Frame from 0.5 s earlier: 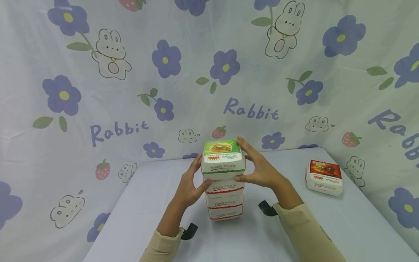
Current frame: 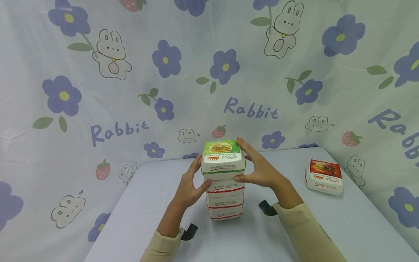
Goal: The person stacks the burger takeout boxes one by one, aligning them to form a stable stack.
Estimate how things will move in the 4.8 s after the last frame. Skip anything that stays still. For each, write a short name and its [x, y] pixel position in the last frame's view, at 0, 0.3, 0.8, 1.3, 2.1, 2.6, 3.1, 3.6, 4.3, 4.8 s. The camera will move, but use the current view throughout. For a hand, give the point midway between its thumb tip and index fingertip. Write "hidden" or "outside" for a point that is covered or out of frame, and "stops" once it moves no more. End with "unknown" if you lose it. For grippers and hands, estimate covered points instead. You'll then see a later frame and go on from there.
red-topped burger box: [324, 177] [324, 177] [324, 177] [324, 177] [324, 177] [324, 177] [320, 176] [301, 175] [298, 174] [296, 175]
right hand: [229, 160] [229, 160] [230, 160] [237, 160] [275, 164] [302, 163] [315, 171] [303, 174] [301, 177] [299, 178]

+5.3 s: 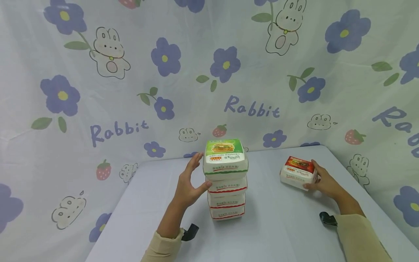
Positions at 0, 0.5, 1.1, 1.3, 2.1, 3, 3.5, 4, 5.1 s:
red-topped burger box: [299, 173] [296, 170] [293, 168] [291, 165] [286, 155] [280, 147] [277, 142] [271, 138] [256, 133]
right hand: [302, 174] [300, 170] [295, 167] [293, 164] [290, 155] [285, 145] [281, 140] [275, 135] [261, 129]

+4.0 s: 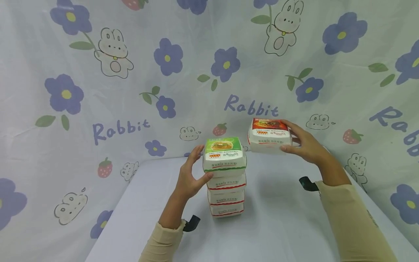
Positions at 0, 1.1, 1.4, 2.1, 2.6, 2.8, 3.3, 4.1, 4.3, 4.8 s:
red-topped burger box: [270, 135] [255, 130] [252, 130] [235, 133] [228, 134] [227, 133] stops
left hand: [200, 159] [201, 159] [201, 159] [201, 155] [200, 151] [200, 148] [200, 144] stops
right hand: [274, 134] [259, 128] [256, 127] [240, 129] [233, 129] stops

